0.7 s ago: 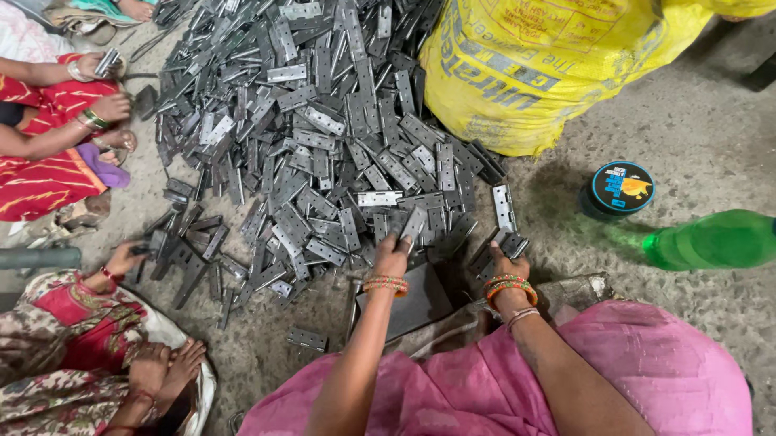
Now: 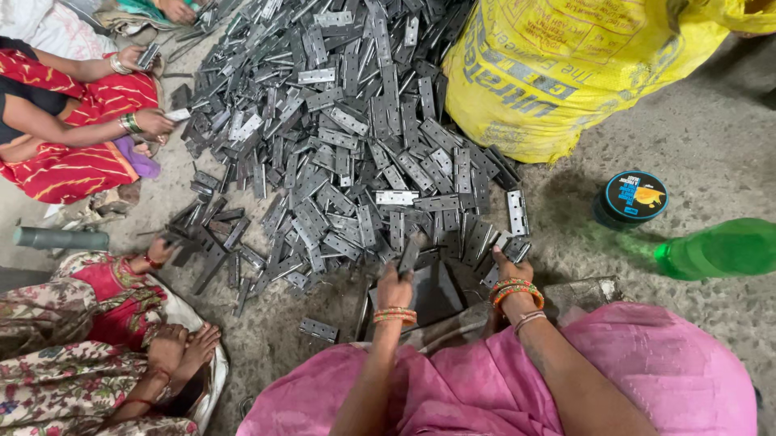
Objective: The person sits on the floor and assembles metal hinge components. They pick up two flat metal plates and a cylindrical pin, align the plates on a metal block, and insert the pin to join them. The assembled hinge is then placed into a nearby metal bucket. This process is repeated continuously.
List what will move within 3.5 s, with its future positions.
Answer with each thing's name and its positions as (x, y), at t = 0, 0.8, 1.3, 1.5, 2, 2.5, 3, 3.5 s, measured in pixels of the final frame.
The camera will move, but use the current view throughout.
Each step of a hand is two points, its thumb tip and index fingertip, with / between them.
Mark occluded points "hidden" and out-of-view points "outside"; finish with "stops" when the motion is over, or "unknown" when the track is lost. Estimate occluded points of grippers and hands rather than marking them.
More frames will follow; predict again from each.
steel hinge: (410, 256) (396, 242) (427, 257) (458, 272) (456, 267) (459, 271) (457, 271) hidden
bunch of steel hinges: (507, 258) (497, 256) (484, 260) (480, 258) (474, 262) (477, 264) (478, 265) (490, 265)
left hand: (408, 266)/(395, 263) (404, 264)/(390, 262) (433, 275)/(415, 264) (456, 276)/(443, 267) (447, 280)/(444, 274) (444, 294)/(444, 285) (447, 293)/(443, 286) (389, 274)/(386, 278)
right hand: (495, 243)/(500, 246) (488, 244)/(491, 249) (472, 251)/(480, 259) (465, 255)/(469, 262) (452, 270)/(461, 268) (459, 272)/(456, 266) (455, 274)/(454, 272) (474, 259)/(480, 262)

